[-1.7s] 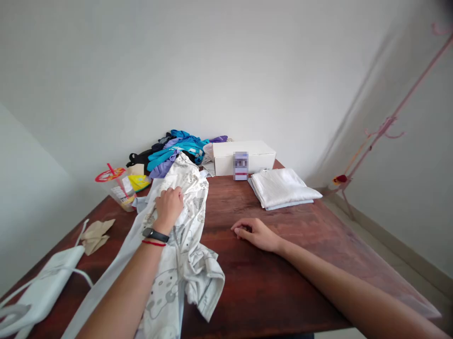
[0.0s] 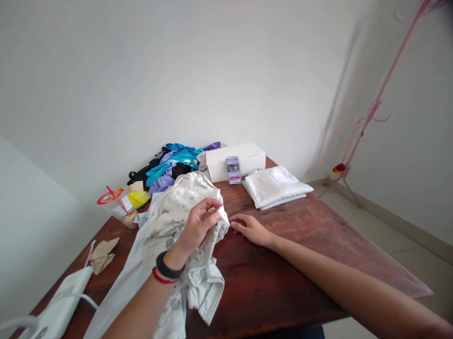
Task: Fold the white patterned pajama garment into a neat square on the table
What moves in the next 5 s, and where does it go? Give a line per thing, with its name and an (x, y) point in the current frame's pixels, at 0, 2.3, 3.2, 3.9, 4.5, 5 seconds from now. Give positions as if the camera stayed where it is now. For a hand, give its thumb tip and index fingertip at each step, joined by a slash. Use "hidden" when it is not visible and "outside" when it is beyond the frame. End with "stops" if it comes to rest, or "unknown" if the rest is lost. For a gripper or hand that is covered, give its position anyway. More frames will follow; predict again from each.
white patterned pajama top: (185, 243) (230, 278) (239, 284) (240, 287) (242, 294) (242, 293)
left hand: (221, 213)/(219, 208) (142, 276)/(144, 263) (224, 223)/(220, 221) (213, 212)/(212, 201) (206, 227)/(207, 203) (208, 221)/(213, 215)
right hand: (230, 224)/(227, 223) (218, 191)/(221, 190) (259, 215)/(256, 204) (265, 194)/(266, 197) (273, 201)/(262, 192) (274, 203)/(266, 193)

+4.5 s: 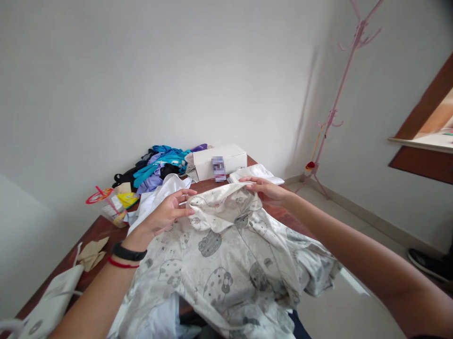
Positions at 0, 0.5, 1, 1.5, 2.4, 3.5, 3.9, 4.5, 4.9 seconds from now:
white patterned pajama top: (225, 258) (225, 258) (229, 264) (232, 274) (231, 270) (229, 259) (224, 257) (223, 254) (222, 248)
left hand: (195, 212)/(196, 194) (197, 208)/(201, 204) (206, 233)/(208, 218) (212, 261)/(203, 256) unknown
right hand: (248, 188)/(240, 182) (248, 188)/(243, 182) (240, 221)/(232, 205) (250, 240)/(251, 238) (251, 211)/(251, 210) (251, 201)/(247, 195) (259, 202)/(242, 180) (274, 199)/(269, 196) (258, 172)/(258, 159)

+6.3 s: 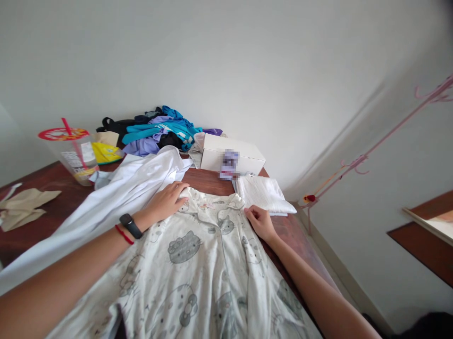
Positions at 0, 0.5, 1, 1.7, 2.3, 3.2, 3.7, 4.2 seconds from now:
white patterned pajama top: (207, 266) (206, 267) (206, 270) (206, 276) (209, 275) (208, 280) (212, 291) (207, 289)
left hand: (186, 197)/(190, 187) (187, 197)/(190, 187) (188, 196)/(189, 187) (186, 191)/(184, 191) (178, 183)/(177, 188) (180, 190)/(180, 193) (249, 269)/(264, 264) unknown

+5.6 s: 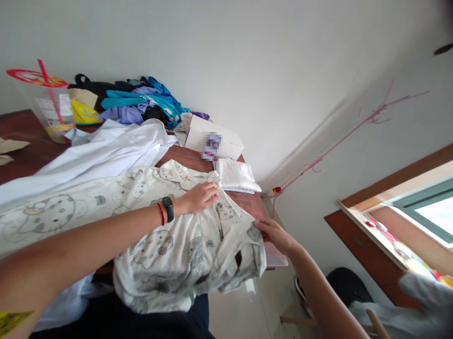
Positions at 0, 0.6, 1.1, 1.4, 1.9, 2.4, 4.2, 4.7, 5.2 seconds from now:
left hand: (218, 198)/(219, 199) (218, 197)/(219, 193) (216, 202)/(217, 191) (215, 204)/(217, 192) (214, 204)/(222, 204) (211, 203)/(221, 205) (212, 204)/(218, 208) (214, 205)/(221, 206) (216, 220)/(225, 208)
right hand: (253, 223)/(256, 231) (269, 190)/(274, 194) (255, 205)/(261, 214) (244, 231)/(259, 247) (245, 253)/(247, 253) (271, 250)/(269, 248) (264, 203)/(266, 209) unknown

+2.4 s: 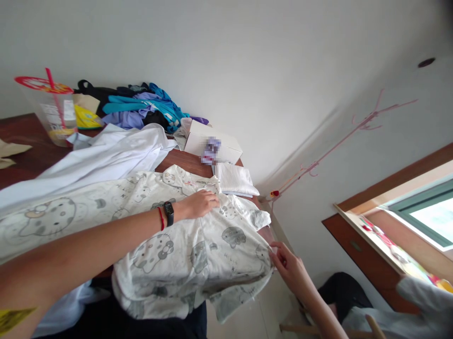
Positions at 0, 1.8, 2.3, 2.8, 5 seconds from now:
white patterned pajama top: (190, 237) (187, 234) (189, 232) (185, 234) (200, 233)
left hand: (210, 206)/(220, 208) (211, 207)/(217, 211) (213, 208)/(220, 209) (215, 223)/(224, 211) (177, 229)/(164, 233)
right hand: (269, 253)/(267, 251) (262, 206)/(264, 212) unknown

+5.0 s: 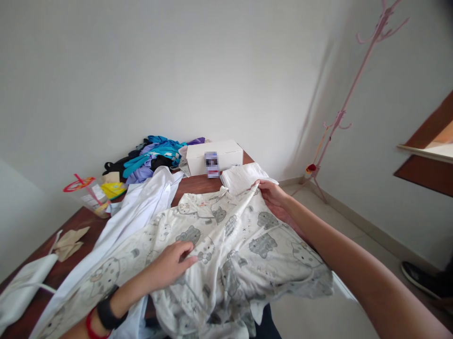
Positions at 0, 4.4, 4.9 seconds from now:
left hand: (197, 256)/(188, 263) (246, 195)/(248, 192) (250, 182)/(258, 199)
right hand: (255, 187)/(256, 188) (383, 126)/(378, 118) (379, 88)/(366, 86)

